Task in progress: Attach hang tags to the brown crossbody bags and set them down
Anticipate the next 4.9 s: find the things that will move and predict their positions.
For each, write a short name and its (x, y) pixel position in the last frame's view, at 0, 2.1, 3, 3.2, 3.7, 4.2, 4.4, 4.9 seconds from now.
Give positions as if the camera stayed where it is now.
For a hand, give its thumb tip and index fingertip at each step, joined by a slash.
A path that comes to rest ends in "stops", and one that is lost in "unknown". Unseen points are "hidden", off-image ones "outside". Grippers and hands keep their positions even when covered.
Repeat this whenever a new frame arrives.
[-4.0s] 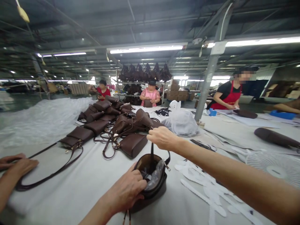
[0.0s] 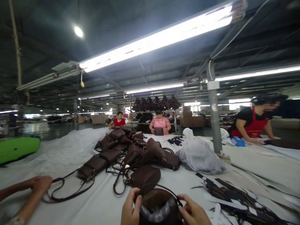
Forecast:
brown crossbody bag: (159, 209) outside outside outside outside outside outside outside
left hand: (140, 197)/(141, 196) (166, 224)/outside outside outside outside/(169, 217) (164, 220)/outside (161, 220)/outside unknown
right hand: (180, 210)/(176, 201) outside (187, 218)/(186, 203) outside/(172, 219) (178, 224)/(171, 223) outside (172, 221)/outside unknown

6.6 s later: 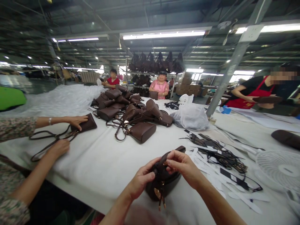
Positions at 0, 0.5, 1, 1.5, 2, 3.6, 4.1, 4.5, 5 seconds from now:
brown crossbody bag: (164, 177) (165, 177) (166, 171) (167, 171) (167, 178) (172, 182) (178, 162) (266, 110) (252, 129)
left hand: (155, 173)/(161, 158) (160, 175)/(166, 157) (158, 173)/(162, 161) (159, 170)/(163, 160) (154, 165)/(163, 157) (160, 173)/(160, 166) unknown
right hand: (165, 160)/(168, 162) (164, 161)/(168, 162) (164, 161)/(168, 162) (164, 162)/(167, 164) (160, 160)/(163, 162) (194, 180)/(190, 147) (192, 175)/(195, 174) (201, 119)/(196, 124) (148, 133)/(148, 129)

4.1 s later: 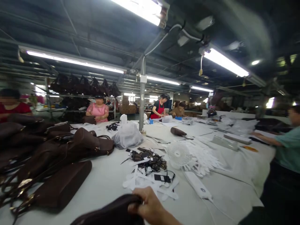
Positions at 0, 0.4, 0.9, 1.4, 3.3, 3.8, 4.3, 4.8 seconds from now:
brown crossbody bag: (110, 214) (152, 128) (164, 134) stops
brown crossbody bag: (61, 186) (61, 186) (58, 187) (66, 183) outside stops
black hang tag with cord: (162, 178) (162, 178) (162, 178) (162, 178) (162, 178) (148, 172) (143, 178) (138, 180)
right hand: (127, 220)/(130, 216) (122, 146)/(122, 151) (72, 187)/(74, 179) (73, 208)/(75, 185) (154, 165)/(152, 165) (151, 175)/(147, 172) (143, 182)/(144, 177) unknown

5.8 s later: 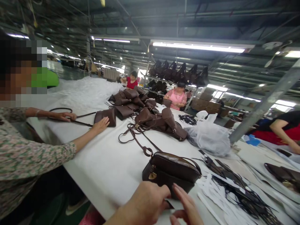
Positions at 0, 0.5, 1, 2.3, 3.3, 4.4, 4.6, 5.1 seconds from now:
brown crossbody bag: (171, 174) (167, 180) (167, 178) (165, 178) (165, 179) (163, 176) (161, 174) (162, 173)
black hang tag with cord: (170, 204) (158, 188) (165, 174) (156, 167) (156, 169) (156, 169) (148, 165) (148, 164)
left hand: (164, 204)/(167, 203) (150, 158)/(150, 158) (147, 150)/(146, 153) (145, 158)/(146, 152) (148, 156)/(146, 153) (136, 148)/(136, 149) (136, 145)/(136, 146) (139, 148)/(139, 145)

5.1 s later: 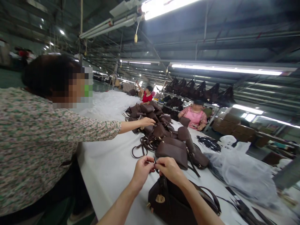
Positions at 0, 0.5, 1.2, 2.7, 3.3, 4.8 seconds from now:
brown crossbody bag: (178, 203) (178, 202) (180, 200) (183, 206) (185, 200) (182, 207)
black hang tag with cord: (163, 186) (163, 185) (162, 184) (160, 180) (154, 177) (141, 163)
left hand: (154, 165)/(155, 162) (155, 163)/(154, 166) (155, 163)/(155, 166) (155, 170)/(155, 163) (152, 161)/(156, 160) (136, 163)/(138, 160)
right hand: (157, 166)/(158, 173) (157, 165)/(156, 172) (160, 162)/(158, 167) (163, 177)/(160, 178) (157, 189)/(149, 186) (163, 173)/(159, 162)

